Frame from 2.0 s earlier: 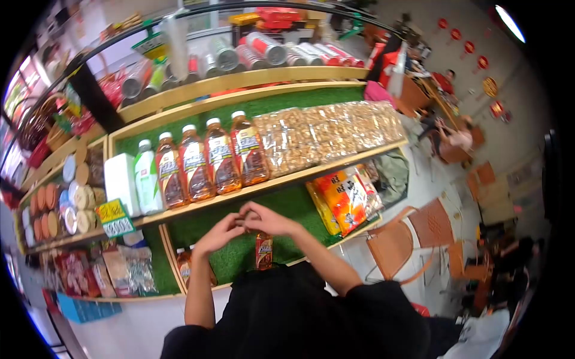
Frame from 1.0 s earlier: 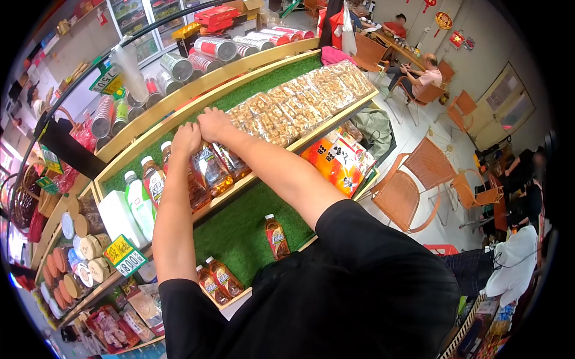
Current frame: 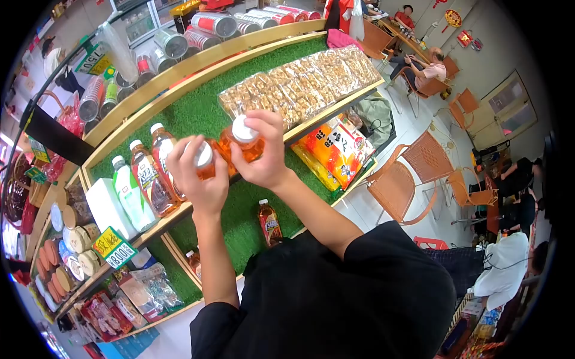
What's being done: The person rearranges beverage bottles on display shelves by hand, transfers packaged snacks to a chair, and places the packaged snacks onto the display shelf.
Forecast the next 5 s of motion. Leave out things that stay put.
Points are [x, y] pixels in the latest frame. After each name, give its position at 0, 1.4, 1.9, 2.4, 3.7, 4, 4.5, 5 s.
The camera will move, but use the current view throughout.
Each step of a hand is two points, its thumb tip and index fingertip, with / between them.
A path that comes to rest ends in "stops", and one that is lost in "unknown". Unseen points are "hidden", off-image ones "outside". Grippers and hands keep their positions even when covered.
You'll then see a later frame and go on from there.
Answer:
iced tea bottle with white cap: [243, 139] [219, 169] [219, 169] [240, 158] [238, 135] stops
iced tea bottle with white cap: [208, 160] [191, 176] [191, 176] [206, 160] hidden hidden hidden [206, 158]
iced tea bottle with white cap: [167, 157] [167, 157] [167, 157] [167, 157] [178, 169] [180, 170] [178, 168] [173, 167]
iced tea bottle with white cap: [152, 180] [152, 180] [152, 180] [152, 180] [154, 186] [152, 188] [146, 191] [129, 214]
left hand: [213, 151]/[200, 136] [144, 155]/[136, 140] [192, 196]/[151, 173] [225, 171]/[194, 147] [143, 146]/[137, 145] [138, 147]/[131, 144] [128, 149]/[122, 144] [135, 200]/[119, 192]
right hand: [236, 142]/[246, 121] [141, 140]/[138, 120] [138, 153]/[133, 141] [251, 141]/[246, 132] [142, 147]/[147, 137] [150, 150]/[154, 144] [148, 150]/[155, 142] [139, 152]/[141, 127]

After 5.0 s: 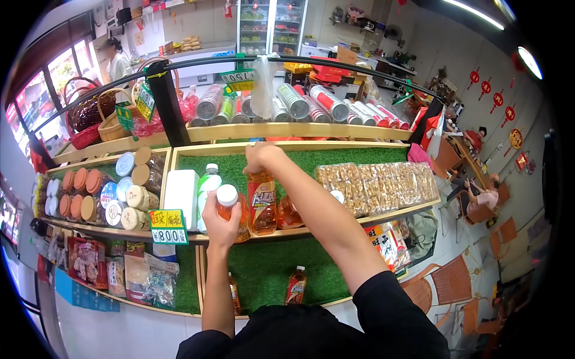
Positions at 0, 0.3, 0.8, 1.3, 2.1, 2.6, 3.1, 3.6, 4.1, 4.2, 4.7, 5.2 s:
iced tea bottle with white cap: [261, 199] [264, 197] [259, 214] [262, 211] stops
iced tea bottle with white cap: [230, 211] [238, 200] [235, 209] [234, 206] [233, 215] stops
left hand: [237, 205]/[228, 191] [242, 198]/[232, 186] [239, 217]/[219, 197] [238, 210]/[218, 194] [246, 223]/[214, 202] [262, 276]/[258, 268] [280, 302]/[271, 289] [291, 300]/[287, 286] [292, 294]/[291, 293] [295, 299]/[293, 299] [325, 319]/[324, 317] [355, 315]/[352, 316]
right hand: [247, 172]/[256, 155] [250, 177]/[262, 164] [256, 214]/[261, 200] [265, 217]/[261, 200] [265, 224]/[259, 208] [299, 287]/[303, 277] [330, 301]/[330, 298] outside outside outside outside outside

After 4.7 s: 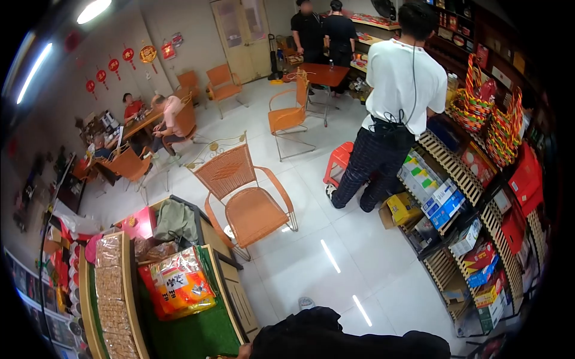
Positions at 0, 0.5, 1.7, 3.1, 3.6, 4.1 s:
left hand: [251, 343]/[251, 343] [241, 322]/[243, 322] outside outside outside outside
right hand: [341, 330]/[342, 330] [297, 283]/[296, 284] [241, 313]/[241, 312] [274, 286]/[269, 288] [358, 286]/[378, 276] [311, 338]/[310, 328]

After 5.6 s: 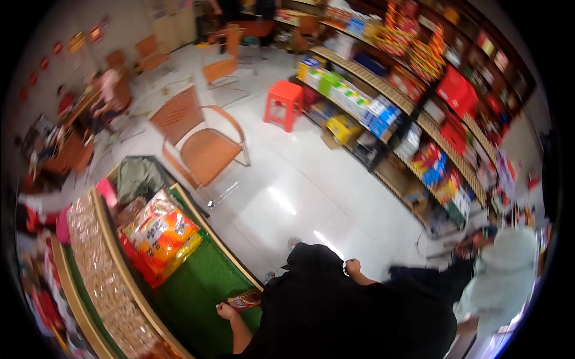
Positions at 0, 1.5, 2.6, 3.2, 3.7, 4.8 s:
iced tea bottle with white cap: [244, 301] [242, 305] outside hidden outside outside
left hand: [222, 303]/[222, 303] [246, 303]/[244, 307] outside unknown
right hand: [348, 261]/[346, 263] [247, 303]/[241, 300] outside unknown

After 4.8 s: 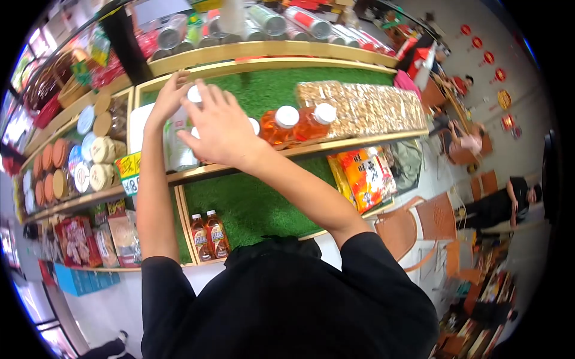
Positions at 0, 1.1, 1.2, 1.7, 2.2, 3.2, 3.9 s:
iced tea bottle with white cap: [197, 97] [197, 95] [196, 95] [196, 104] [198, 104] [204, 107] [204, 107]
iced tea bottle with white cap: [217, 234] [217, 234] [217, 234] [217, 234] [217, 234] [220, 238] [297, 228]
green-label coconut water bottle: [180, 139] [178, 136] [179, 137] [174, 140] [171, 154] stops
left hand: [190, 82]/[186, 75] [185, 91]/[183, 87] [185, 92]/[182, 89] [168, 93]/[165, 105] [168, 158]/[144, 144] [222, 253]/[224, 256] [278, 232]/[281, 232]
right hand: [185, 130]/[190, 96] [191, 128]/[195, 109] [190, 129]/[193, 110] [189, 124]/[195, 109] [191, 121]/[192, 101] [210, 219]/[204, 211] [313, 219]/[317, 212]

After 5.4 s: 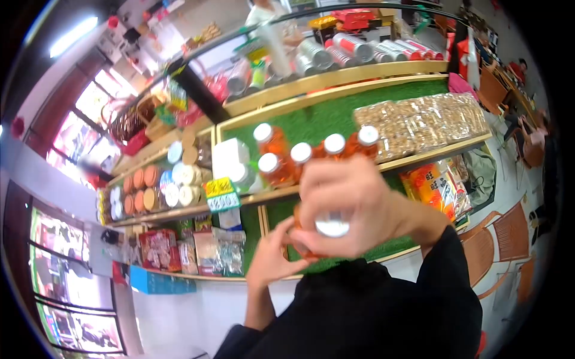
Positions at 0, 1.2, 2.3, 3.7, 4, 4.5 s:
iced tea bottle with white cap: [318, 229] [233, 152] [228, 157] stops
iced tea bottle with white cap: [277, 255] [277, 255] [277, 258] [289, 258] [298, 261] [342, 260]
green-label coconut water bottle: [244, 179] [245, 176] [232, 187] [232, 187] [232, 187] hidden
left hand: [313, 259]/[298, 218] [245, 183]/[220, 155] [272, 271]/[278, 273] [287, 269]/[283, 262] [295, 257]/[286, 249] [344, 263]/[339, 254]
right hand: [307, 231]/[317, 226] [228, 146]/[232, 138] [279, 252]/[280, 234] [281, 255]/[284, 245] [294, 255]/[298, 246] [356, 248]/[356, 253]

